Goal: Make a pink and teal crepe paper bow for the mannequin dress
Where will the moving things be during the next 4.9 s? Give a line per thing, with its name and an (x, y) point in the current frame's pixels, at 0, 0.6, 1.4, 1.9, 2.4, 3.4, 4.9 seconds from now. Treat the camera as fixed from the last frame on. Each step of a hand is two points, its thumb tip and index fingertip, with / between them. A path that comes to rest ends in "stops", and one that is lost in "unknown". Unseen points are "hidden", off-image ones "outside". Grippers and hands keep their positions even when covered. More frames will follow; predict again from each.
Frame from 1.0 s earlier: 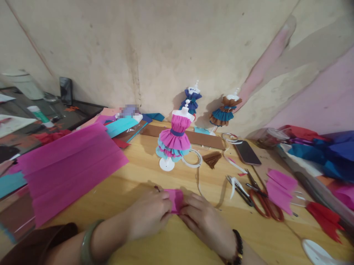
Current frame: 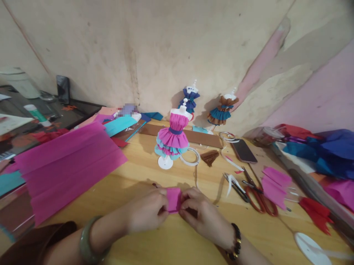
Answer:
right hand: (182, 210)/(180, 217) (183, 210)/(182, 215) (185, 209)/(183, 210) (179, 215)/(173, 216) (176, 212)/(172, 213) (180, 204)/(178, 204) (188, 198)/(184, 194)

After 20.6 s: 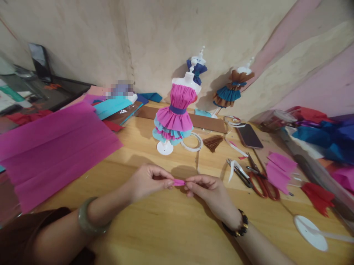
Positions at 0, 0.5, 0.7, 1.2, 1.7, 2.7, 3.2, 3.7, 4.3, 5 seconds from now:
small pink crepe paper piece: (179, 183) (177, 181) (178, 181) (178, 183) (182, 192) (176, 183) (179, 186) stops
left hand: (174, 183)/(176, 182) (172, 183)/(174, 180) (172, 180)/(174, 180) (171, 181)/(173, 185) (171, 190)/(173, 192) (178, 194)/(179, 182) (174, 184)/(174, 187) (174, 191)/(177, 183) (171, 186)/(172, 193) (173, 187)/(173, 195)
right hand: (186, 184)/(185, 183) (183, 187)/(182, 183) (184, 185)/(182, 185) (185, 184)/(182, 190) (176, 200)/(173, 185) (183, 187)/(179, 191) (178, 191)/(174, 185) (184, 191)/(179, 193) (180, 191)/(178, 193) (180, 190)/(178, 194)

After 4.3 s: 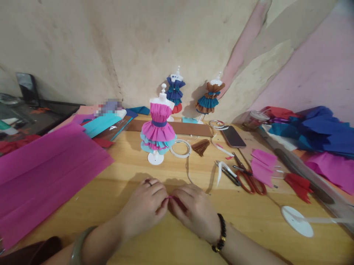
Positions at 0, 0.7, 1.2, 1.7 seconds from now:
small pink crepe paper piece: (170, 197) (170, 197) (169, 195) (169, 186)
left hand: (163, 196)/(165, 203) (165, 197)/(166, 205) (165, 193)/(166, 199) (161, 186)/(165, 189)
right hand: (172, 200)/(171, 202) (172, 199)/(171, 203) (170, 196)/(168, 198) (173, 188)/(170, 188)

